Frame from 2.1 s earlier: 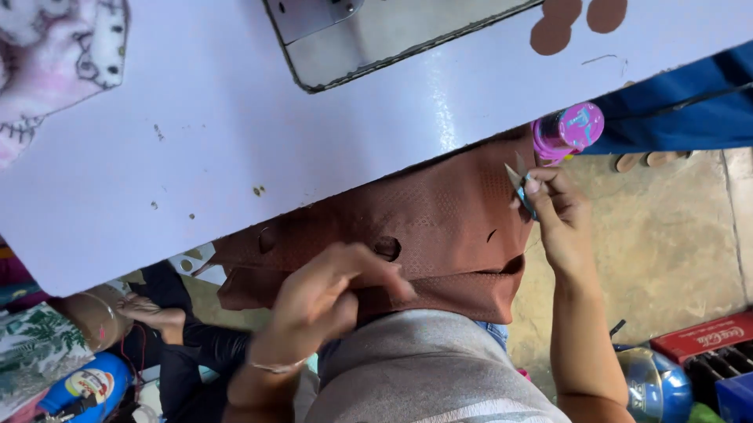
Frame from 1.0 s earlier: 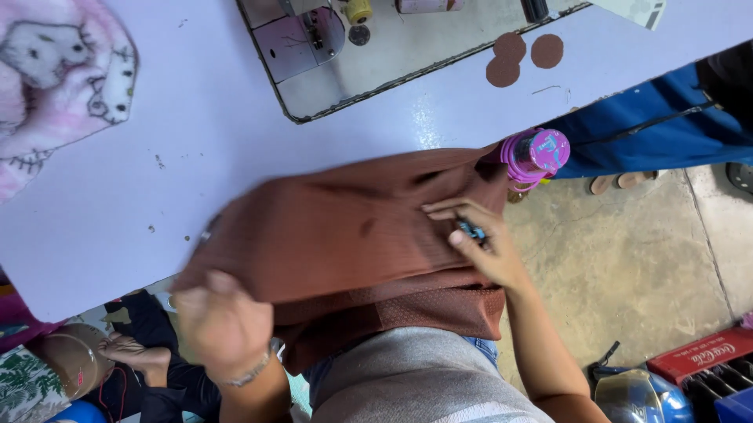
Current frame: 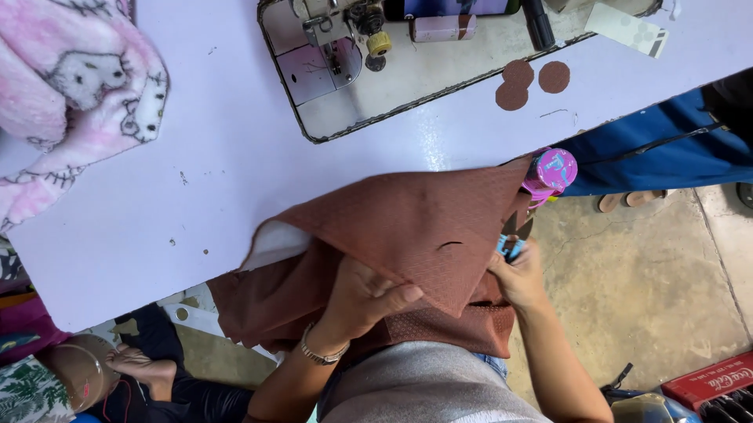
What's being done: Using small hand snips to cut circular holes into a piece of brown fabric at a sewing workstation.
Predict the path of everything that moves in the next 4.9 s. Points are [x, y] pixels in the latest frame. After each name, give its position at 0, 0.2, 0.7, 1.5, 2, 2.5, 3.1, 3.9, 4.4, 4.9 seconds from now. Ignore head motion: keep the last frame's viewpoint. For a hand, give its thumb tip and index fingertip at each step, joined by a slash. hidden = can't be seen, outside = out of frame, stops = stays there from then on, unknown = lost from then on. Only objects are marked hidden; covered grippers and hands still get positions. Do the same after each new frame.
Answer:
brown fabric curtain with eyelets: [382, 253] [392, 253] [407, 251] [408, 255] [399, 253] [398, 248] [400, 245] [396, 244] [402, 237] [415, 233]
small blue-handled snips: [513, 235] [531, 239] [497, 196] hidden hidden [459, 212] [469, 219] [467, 224] [463, 230] [474, 237]
left hand: [414, 296]/[411, 263] [409, 255]/[422, 273] [396, 207]/[402, 228] [403, 221]/[379, 255] [390, 227]/[399, 222] [388, 224]/[399, 229] [388, 221]/[397, 223] [383, 215]/[391, 199] [400, 191]/[413, 183] [416, 185]/[434, 180]
right hand: [474, 248]/[485, 245] [502, 245]/[507, 238] [493, 205]/[509, 172] [493, 176]/[507, 212] [477, 194]/[512, 207] [467, 216]/[504, 199] [460, 228]/[493, 208] [455, 231]/[483, 228] [449, 235]/[480, 239] [458, 237]/[478, 248]

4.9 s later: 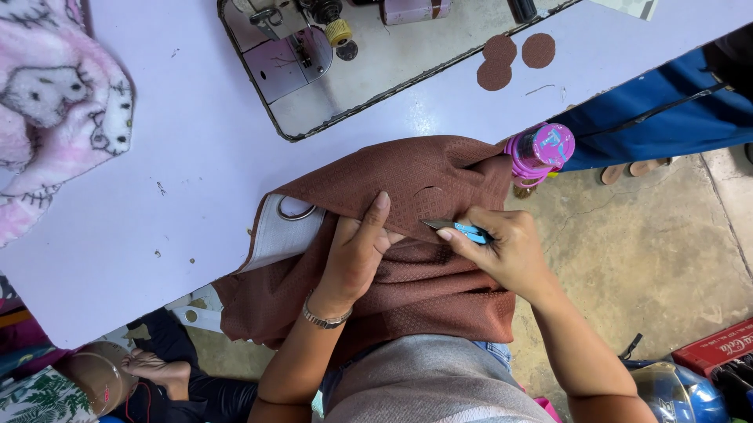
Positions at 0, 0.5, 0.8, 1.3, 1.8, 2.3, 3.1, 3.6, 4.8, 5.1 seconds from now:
brown fabric curtain with eyelets: [384, 241] [388, 241] [397, 244] [395, 246] [392, 244] [395, 243] [380, 265] [311, 256] [324, 241] [325, 239]
small blue-handled snips: [460, 230] [480, 247] [488, 252] [498, 249] [498, 246] [497, 244] [582, 210] [477, 251] [400, 221] [402, 223]
left hand: [391, 184]/[412, 176] [417, 215]/[415, 180] [435, 223]/[429, 187] [447, 232]/[460, 217] [446, 241]/[464, 224] [471, 241]/[475, 214] [379, 236]/[403, 209] [39, 307]/[81, 258] [383, 221]/[353, 196] [383, 220]/[349, 195]
right hand: [444, 232]/[465, 242] [467, 244]/[486, 265] [474, 248]/[491, 267] [484, 241]/[494, 264] [483, 238]/[497, 262] [485, 235]/[492, 261] [519, 188]/[551, 183] [470, 228]/[475, 237] [408, 223]/[393, 241] [410, 226]/[394, 247]

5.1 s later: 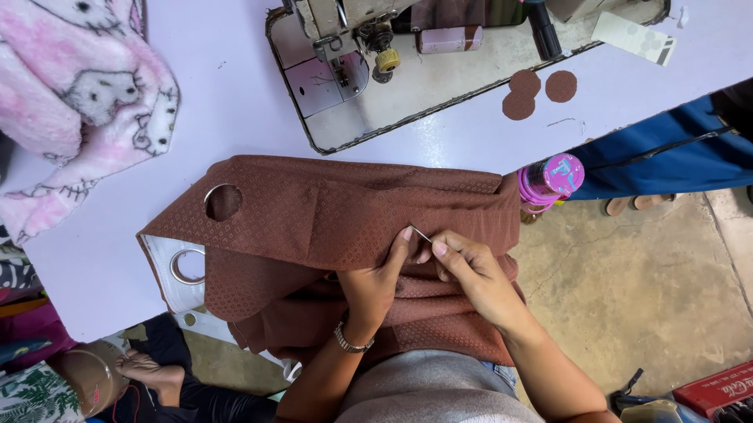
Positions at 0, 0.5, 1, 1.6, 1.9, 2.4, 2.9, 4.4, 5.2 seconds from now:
small blue-handled snips: [428, 239] [426, 239] [425, 236] [425, 236] [428, 239] [428, 238] [429, 237] [451, 235] [456, 229]
left hand: [409, 235]/[377, 209] [409, 238]/[375, 210] [412, 241]/[380, 214] [414, 245]/[376, 213] [414, 249]/[378, 215] [384, 240]/[358, 212] [386, 244]/[369, 216] stops
right hand: [436, 242]/[419, 261] [434, 241]/[420, 265] [433, 238]/[422, 264] [431, 239]/[429, 263] [433, 242]/[432, 264] [435, 237]/[430, 266] [434, 231]/[440, 272] [432, 234]/[458, 260] [427, 231]/[464, 250]

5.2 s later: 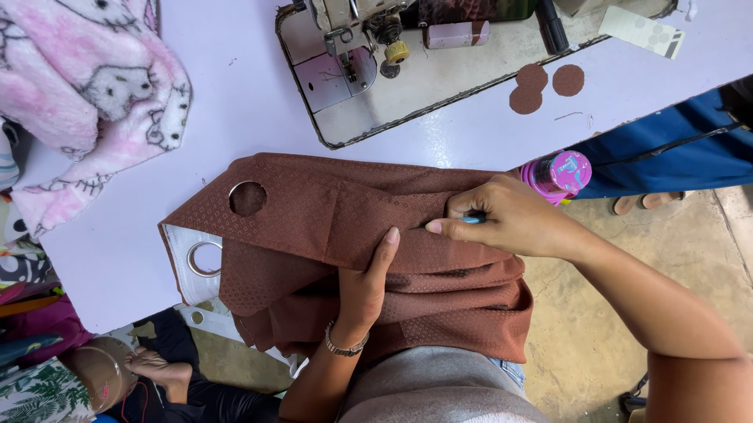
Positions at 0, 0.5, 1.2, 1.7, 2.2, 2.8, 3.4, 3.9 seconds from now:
small blue-handled snips: [464, 220] [466, 219] [456, 219] [450, 224] [455, 220] hidden hidden [442, 244]
left hand: [396, 236]/[382, 208] [404, 239]/[390, 210] [408, 246]/[397, 215] [413, 252]/[406, 224] [394, 238]/[387, 212] [404, 255]/[402, 229] [395, 253]/[400, 233] [392, 254]/[396, 235]
right hand: [434, 222]/[471, 241] [434, 230]/[477, 239] [431, 236]/[476, 233] [430, 241]/[467, 233] [461, 234]/[485, 204] [462, 249]/[489, 254] [490, 249]/[496, 238] [463, 243]/[490, 232]

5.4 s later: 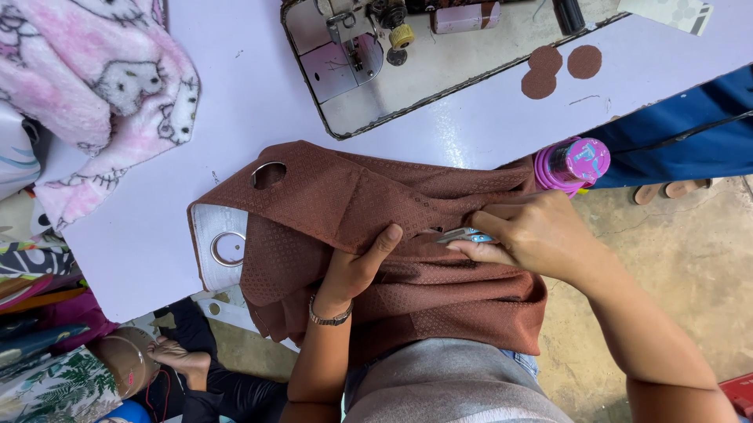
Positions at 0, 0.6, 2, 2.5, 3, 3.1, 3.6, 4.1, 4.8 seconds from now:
small blue-handled snips: [464, 236] [457, 238] [462, 237] [461, 237] [464, 238] [466, 238] [463, 238] [466, 239] [478, 243]
left hand: [396, 234]/[398, 215] [388, 227]/[394, 208] [417, 209]/[422, 201] [417, 211]/[421, 197] [418, 213]/[424, 199] [417, 210]/[427, 196] [420, 209]/[431, 200] [410, 216]/[414, 186] [429, 213]/[424, 180]
right hand: [458, 244]/[490, 237] [448, 244]/[477, 240] [447, 242]/[482, 242] [447, 239]/[484, 242] [450, 241]/[487, 248] [453, 241]/[489, 248] [448, 240]/[480, 248] [451, 236]/[478, 253] [464, 243]/[482, 258]

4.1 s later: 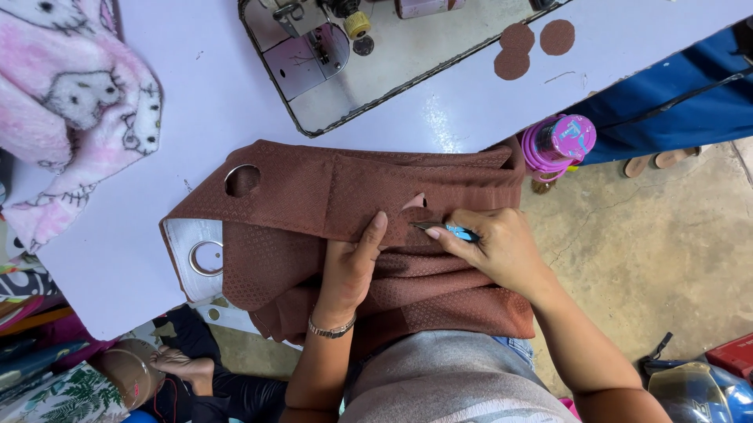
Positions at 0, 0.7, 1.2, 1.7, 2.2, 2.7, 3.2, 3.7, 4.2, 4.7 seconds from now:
brown fabric curtain with eyelets: [356, 239] [367, 235] [368, 233] [366, 234] [365, 234] [372, 233] [378, 232] [377, 232] [363, 234] [337, 231]
small blue-handled snips: [448, 230] [461, 233] [466, 235] [457, 237] [460, 235] [462, 238] [465, 235] [464, 229] [496, 210] [429, 266]
left hand: [389, 212]/[392, 181] [409, 207]/[402, 174] [408, 206]/[401, 174] [409, 203]/[402, 170] [410, 210]/[392, 178] [426, 213]/[406, 182] [436, 216]/[411, 186] [440, 214]/[412, 183] [398, 205]/[386, 177] [108, 199]/[138, 206]
right hand: [433, 229]/[463, 244] [447, 234]/[467, 249] [452, 236]/[476, 250] [443, 237]/[461, 250] [448, 226]/[462, 249] [452, 230]/[463, 252] [453, 224]/[464, 248] [452, 218]/[458, 244] [474, 208]/[479, 212] [425, 255]/[436, 257]

